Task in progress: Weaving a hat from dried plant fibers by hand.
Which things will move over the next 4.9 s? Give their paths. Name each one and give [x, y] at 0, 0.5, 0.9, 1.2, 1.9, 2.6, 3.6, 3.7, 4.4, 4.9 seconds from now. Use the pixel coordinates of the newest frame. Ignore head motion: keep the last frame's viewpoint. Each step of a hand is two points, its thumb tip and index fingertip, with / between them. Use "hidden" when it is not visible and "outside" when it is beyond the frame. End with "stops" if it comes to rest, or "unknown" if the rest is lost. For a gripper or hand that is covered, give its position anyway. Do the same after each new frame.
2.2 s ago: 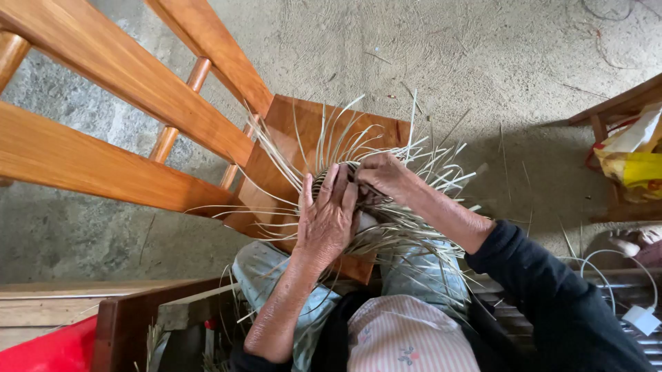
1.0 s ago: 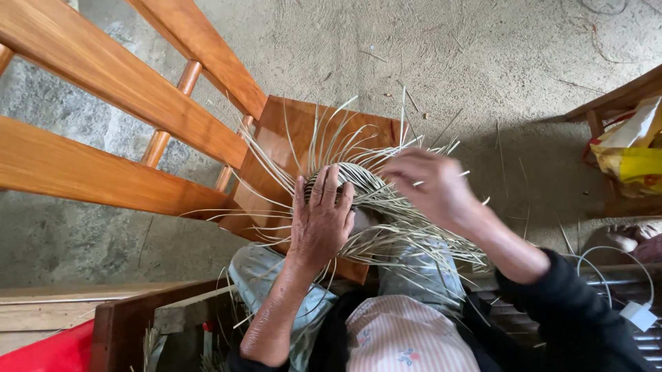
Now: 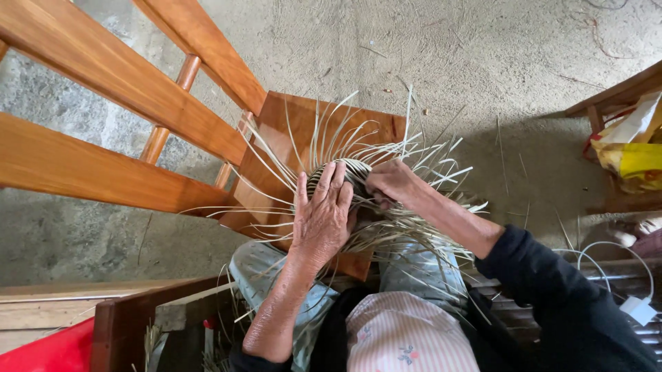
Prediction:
partly woven straw hat: [350, 199] [351, 200] [351, 203] [348, 202] [351, 201] [349, 201] [344, 213] [344, 213] [346, 205] [347, 206]
left hand: [353, 212]/[347, 188] [352, 213]/[349, 185] [353, 210]/[354, 189] [356, 214]/[354, 192] [355, 214]/[352, 190] [353, 212]/[345, 177] [302, 227]/[269, 190] [280, 244]/[254, 219] [389, 275]/[381, 250] [342, 275]/[335, 264]
right hand: [364, 188]/[368, 193] [443, 227]/[447, 230] [386, 187]/[372, 186] [368, 187]/[368, 186] [388, 198]/[394, 206] [351, 177]/[355, 183] [546, 184]/[540, 176] [526, 207]/[506, 206] [432, 244]/[429, 237] [531, 184]/[522, 168]

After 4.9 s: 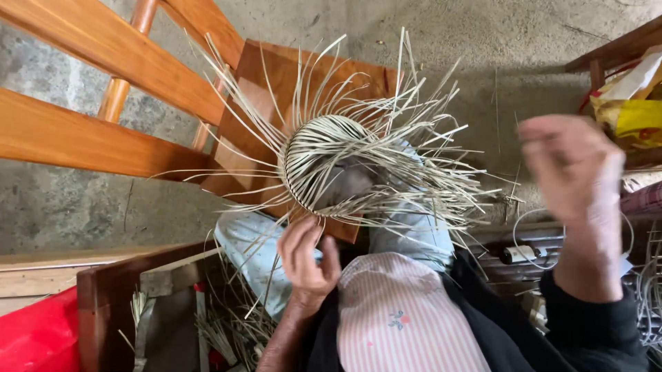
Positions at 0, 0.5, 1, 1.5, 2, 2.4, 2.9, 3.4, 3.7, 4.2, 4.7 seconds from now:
partly woven straw hat: [333, 165] [327, 169] [325, 166] [328, 165] [321, 169] [324, 167] [323, 167] [325, 167] [320, 172] [324, 167] [326, 168]
left hand: [329, 238]/[321, 227] [317, 231]/[323, 225] [341, 216]/[335, 205] [339, 207]/[335, 205] [306, 230]/[305, 220] [303, 228]/[306, 219] [312, 217]/[315, 209] [320, 212]/[317, 211] [318, 243]/[316, 240] [297, 194]/[280, 174] [280, 149]/[289, 140]
right hand: [532, 139]/[524, 121] [339, 193]/[352, 190] [344, 195]/[353, 202] [385, 137]/[389, 143] [411, 108]/[389, 89] [336, 201]/[342, 200] [323, 208]/[331, 207] [389, 164]/[392, 168] [420, 88]/[420, 80] [335, 218]/[330, 206] [331, 170]/[350, 175]

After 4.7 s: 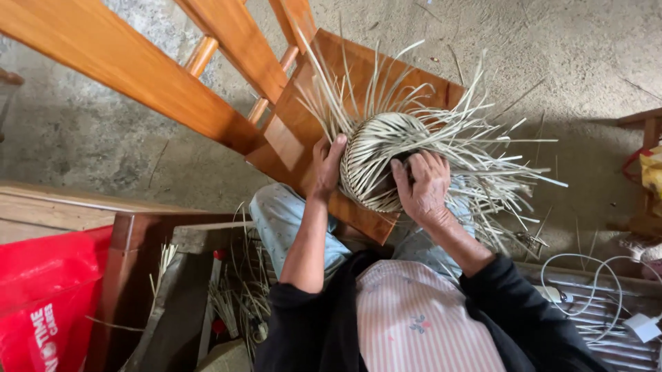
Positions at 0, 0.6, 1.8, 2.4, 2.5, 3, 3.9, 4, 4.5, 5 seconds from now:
left hand: [344, 134]/[351, 129] [300, 176]/[313, 172] [357, 216]/[354, 215] [363, 208]/[358, 215] [363, 209]/[356, 223] [359, 211]/[356, 208] [362, 206]/[357, 206] [364, 211]/[359, 207] [356, 206]/[356, 205] [359, 206]/[357, 205]
right hand: [391, 164]/[408, 173] [406, 181]/[415, 191] [342, 198]/[357, 214] [356, 205]/[351, 206] [360, 210]/[353, 205] [356, 214]/[351, 213] [362, 245]/[371, 250] [362, 240]/[366, 248] [343, 205]/[344, 195] [365, 227]/[380, 227]

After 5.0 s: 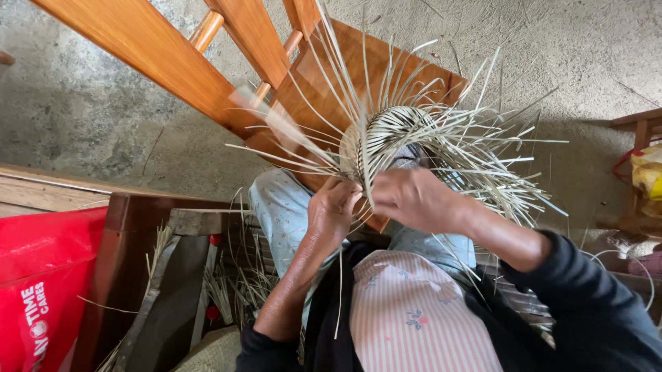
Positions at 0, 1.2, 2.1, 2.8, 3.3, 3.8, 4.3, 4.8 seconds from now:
right hand: [368, 211]/[383, 212] [394, 199]/[388, 184] [384, 186]/[376, 185] [386, 204]/[375, 193] [391, 167]/[392, 170] [372, 185]/[369, 182] [371, 199]/[368, 192] [360, 183]/[352, 180]

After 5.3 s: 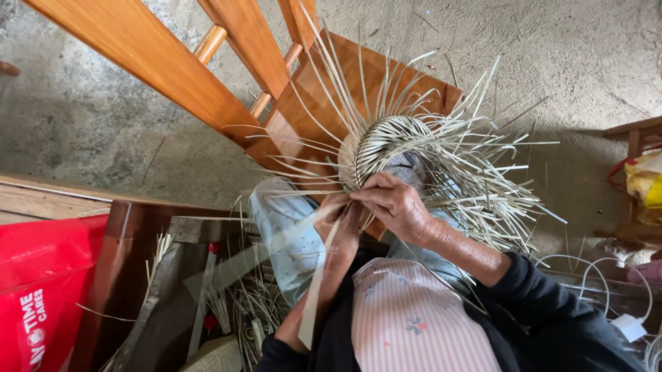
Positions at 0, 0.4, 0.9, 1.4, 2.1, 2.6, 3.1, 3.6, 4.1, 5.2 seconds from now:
right hand: [361, 198]/[350, 194] [358, 204]/[356, 199] [368, 239]/[371, 240] [381, 221]/[400, 222] [357, 186]/[348, 185] [355, 186]/[348, 188] [357, 186]/[364, 192] [384, 182]/[388, 187] [379, 174]/[385, 177] [356, 180]/[342, 181]

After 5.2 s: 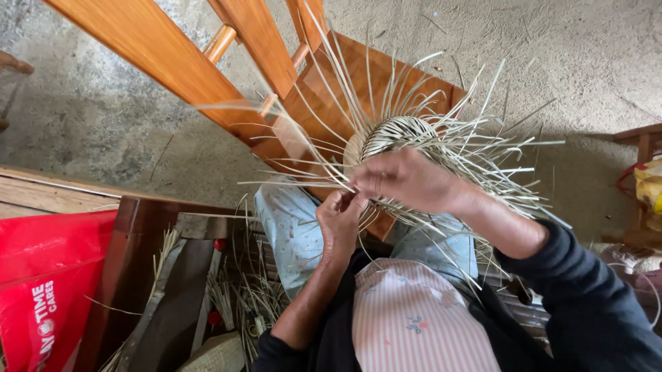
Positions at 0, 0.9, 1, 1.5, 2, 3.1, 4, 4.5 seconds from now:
left hand: [368, 193]/[363, 197] [366, 194]/[359, 196] [366, 194]/[360, 194] [361, 189]/[354, 197] [362, 200]/[359, 202] [359, 201]/[360, 196] [357, 204]/[359, 201] [365, 201]/[362, 195]
right hand: [359, 178]/[346, 179] [364, 192]/[357, 194] [360, 195]/[357, 192] [369, 224]/[371, 224] [378, 210]/[390, 202] [353, 191]/[358, 191] [352, 191]/[355, 186] [352, 188]/[353, 186]

